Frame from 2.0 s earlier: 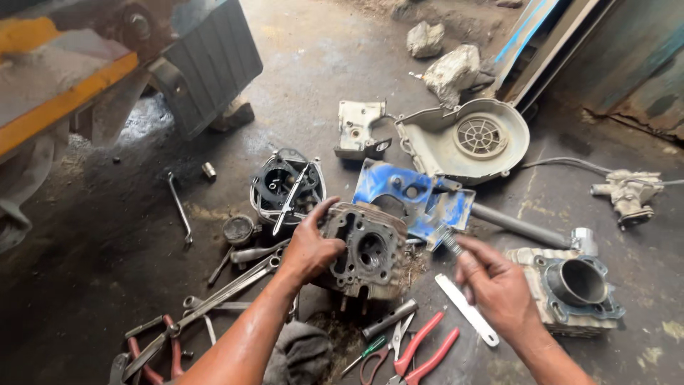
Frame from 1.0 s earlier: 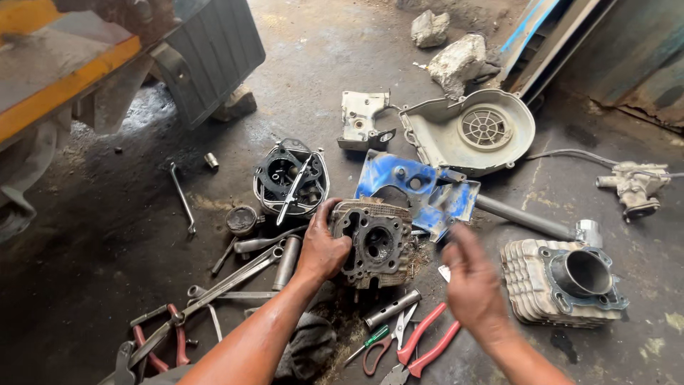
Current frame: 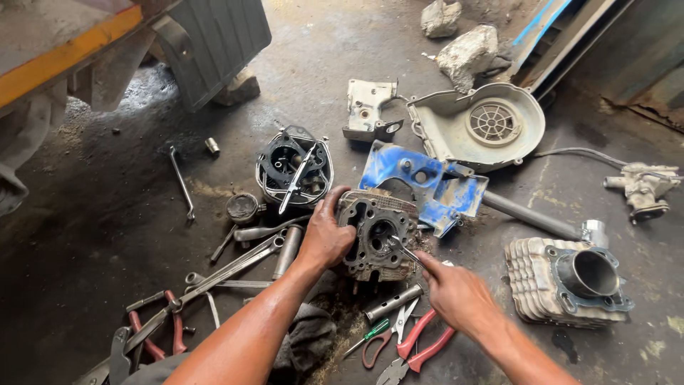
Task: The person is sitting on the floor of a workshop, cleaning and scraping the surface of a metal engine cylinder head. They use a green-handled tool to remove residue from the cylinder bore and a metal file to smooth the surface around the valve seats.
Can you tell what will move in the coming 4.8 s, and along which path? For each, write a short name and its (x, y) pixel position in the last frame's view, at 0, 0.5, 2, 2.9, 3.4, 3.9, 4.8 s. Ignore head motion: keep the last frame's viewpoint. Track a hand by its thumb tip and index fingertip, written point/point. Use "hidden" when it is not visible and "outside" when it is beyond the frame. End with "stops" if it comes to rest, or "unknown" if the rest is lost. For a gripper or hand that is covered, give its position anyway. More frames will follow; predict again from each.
small steel spanner: (407, 251) (420, 227) (398, 251) (401, 244) (400, 253) (412, 249) (421, 235)
right hand: (427, 272)/(418, 252) (452, 255)/(434, 236) (419, 284)/(407, 251) (426, 269)/(406, 239) (430, 285)/(409, 251) (442, 272)/(424, 255) (444, 255)/(433, 236)

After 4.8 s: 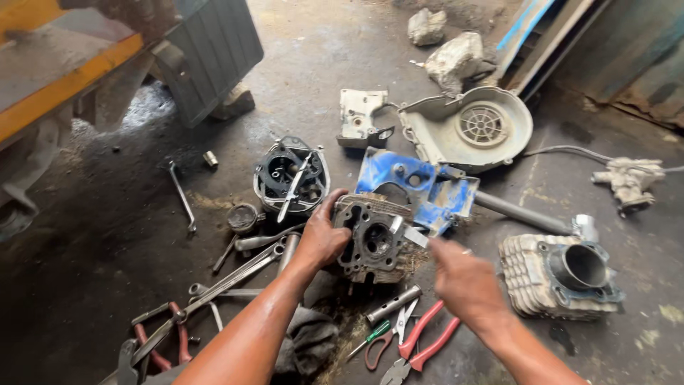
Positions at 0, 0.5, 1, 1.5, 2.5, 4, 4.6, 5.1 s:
small steel spanner: (416, 236) (406, 264) (405, 266) (428, 239) (420, 230) (415, 259) (429, 213) (427, 219)
left hand: (344, 230)/(344, 190) (343, 230)/(345, 191) (348, 230)/(346, 193) (348, 231)/(346, 195) (347, 230)/(347, 196) (369, 224)/(358, 203) (349, 213)/(342, 201) (347, 212)/(340, 203)
right hand: (439, 255)/(428, 237) (426, 281)/(422, 270) (421, 283)/(418, 269) (431, 258)/(422, 226) (428, 256)/(419, 233) (435, 277)/(426, 263) (442, 251)/(436, 226) (439, 250)/(433, 233)

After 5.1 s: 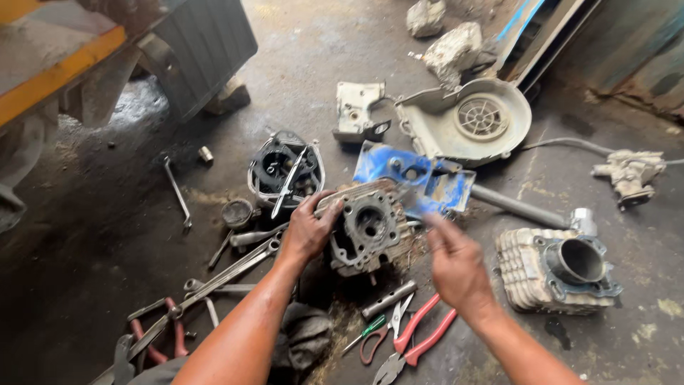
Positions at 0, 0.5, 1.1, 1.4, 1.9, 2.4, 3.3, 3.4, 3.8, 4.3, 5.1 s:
small steel spanner: (421, 209) (417, 214) (417, 205) (400, 236) (418, 218) (421, 192) (412, 209) (409, 224) (431, 263) (415, 280) (415, 280)
flat metal scraper blade: (440, 259) (440, 259) (440, 259) (440, 259) (440, 259) (440, 259) (440, 259) (440, 259) (440, 259) (456, 281) (398, 226)
left hand: (340, 203)/(333, 194) (342, 203)/(333, 191) (342, 204)/(334, 193) (345, 204)/(337, 192) (345, 204)/(338, 193) (345, 205)/(336, 192) (346, 207)/(338, 194) (349, 206)/(340, 192) (347, 207)/(338, 194) (347, 205)/(338, 191) (358, 212)/(345, 196)
right hand: (433, 239)/(427, 222) (436, 239)/(417, 217) (429, 230)/(424, 215) (424, 258)/(413, 240) (430, 238)/(420, 217) (441, 228)/(434, 206) (446, 231)/(423, 211) (437, 240)/(421, 224) (464, 270)/(452, 262) (437, 266)/(451, 251) (411, 237)/(411, 234)

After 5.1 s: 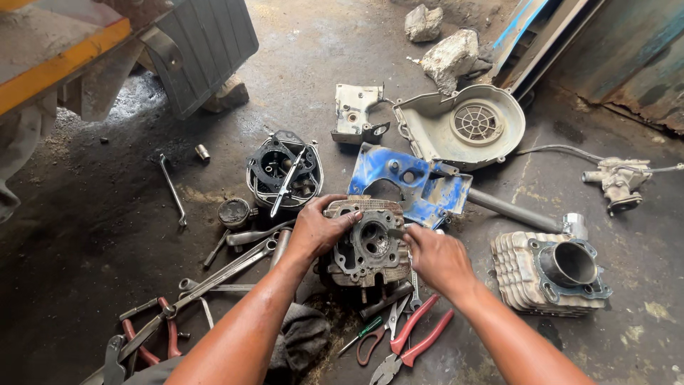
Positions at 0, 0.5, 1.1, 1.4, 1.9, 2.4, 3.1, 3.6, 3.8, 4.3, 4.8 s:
flat metal scraper blade: (400, 232) (364, 258) (360, 253) (363, 257) (387, 260) (381, 266) (403, 259) (416, 257) (415, 253) (409, 255) (418, 254)
right hand: (410, 243)/(409, 240) (397, 261)/(397, 258) (395, 258)/(399, 257) (404, 260)/(406, 255) (405, 257)/(400, 245) (403, 256)/(400, 250) (398, 250)/(401, 247) (398, 253)/(399, 244) (398, 259)/(392, 254) (393, 264)/(391, 259) (400, 261)/(401, 250)

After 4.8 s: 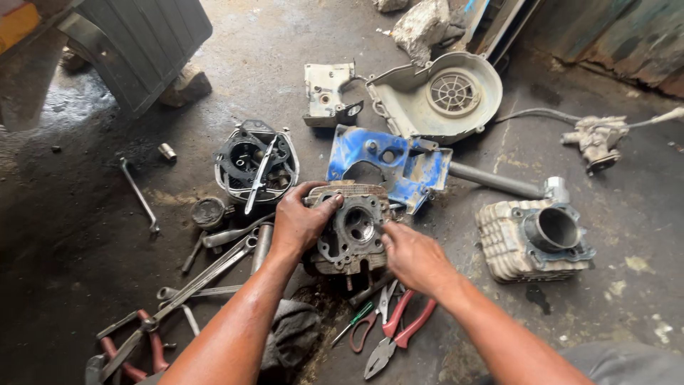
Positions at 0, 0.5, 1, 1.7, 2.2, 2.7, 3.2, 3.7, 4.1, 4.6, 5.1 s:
flat metal scraper blade: (378, 228) (409, 204) (376, 237) (371, 229) (370, 231) (371, 236) (370, 229) (367, 223) (368, 227) (369, 225) (380, 225)
right hand: (383, 240)/(383, 228) (399, 228)/(400, 211) (381, 246)/(378, 231) (377, 239)/(369, 217) (378, 243)/(371, 227) (379, 243)/(374, 235) (377, 236)/(372, 226) (373, 235)/(365, 215) (373, 235)/(367, 219) (372, 232)/(365, 212) (380, 224)/(387, 223)

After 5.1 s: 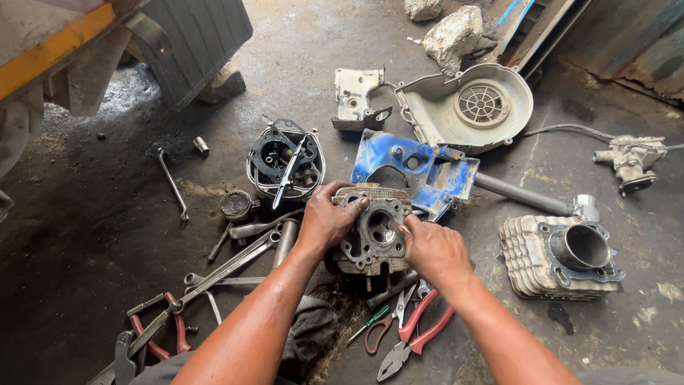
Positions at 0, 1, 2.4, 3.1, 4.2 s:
flat metal scraper blade: (404, 231) (395, 243) (394, 240) (394, 239) (411, 242)
left hand: (366, 203)/(352, 189) (367, 201)/(352, 187) (367, 202)/(352, 189) (365, 202)/(350, 188) (362, 209)/(334, 183)
right hand: (404, 230)/(411, 230) (390, 242)/(398, 248) (392, 243)/(404, 249) (389, 244)/(400, 253) (399, 247)/(420, 233)

